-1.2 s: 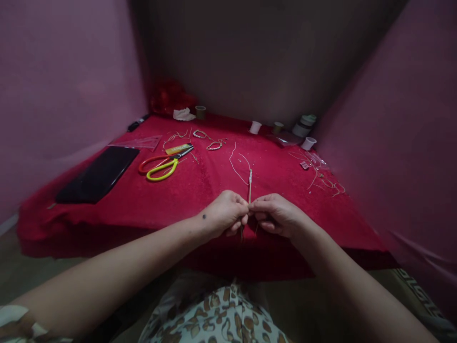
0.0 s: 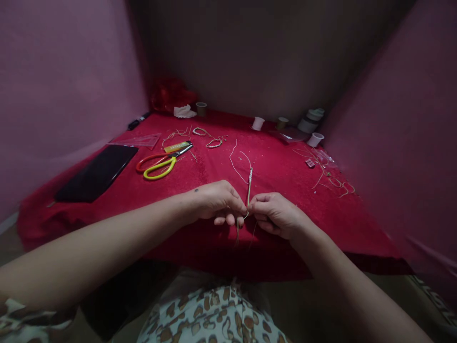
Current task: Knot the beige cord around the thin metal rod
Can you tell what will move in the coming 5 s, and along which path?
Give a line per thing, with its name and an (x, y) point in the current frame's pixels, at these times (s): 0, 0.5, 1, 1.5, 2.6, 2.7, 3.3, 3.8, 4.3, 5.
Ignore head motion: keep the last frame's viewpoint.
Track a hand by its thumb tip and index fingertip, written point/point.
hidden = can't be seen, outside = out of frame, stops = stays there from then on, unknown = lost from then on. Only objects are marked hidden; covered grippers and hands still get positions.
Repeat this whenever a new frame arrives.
left hand: (250, 210)/(246, 216) (246, 212)/(245, 218) (249, 220)/(249, 227) (256, 251)/(250, 261) (249, 212)/(247, 213) (249, 212)/(245, 215) (250, 212)/(249, 212) (251, 211)/(248, 215) stops
right hand: (245, 208)/(254, 212) (246, 210)/(257, 211) (248, 211)/(254, 214) (245, 210)/(253, 215) (248, 215)/(255, 220) (251, 216)/(254, 221) (244, 278)/(243, 291) (250, 209)/(258, 215) (257, 219)/(260, 223) (249, 216)/(244, 215)

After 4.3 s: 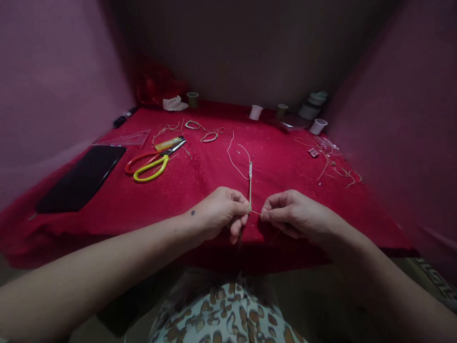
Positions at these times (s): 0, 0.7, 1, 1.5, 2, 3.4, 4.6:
left hand: (250, 214)/(250, 217) (253, 212)/(252, 216) (251, 213)/(249, 218) (244, 216)/(251, 207) (247, 215)/(249, 214) (265, 301)/(261, 303) (106, 172)/(77, 166)
right hand: (260, 219)/(263, 223) (251, 215)/(246, 214) (250, 209)/(257, 214) (248, 212)/(260, 213) (249, 211)/(259, 212) (252, 213)/(263, 218) (244, 208)/(252, 224)

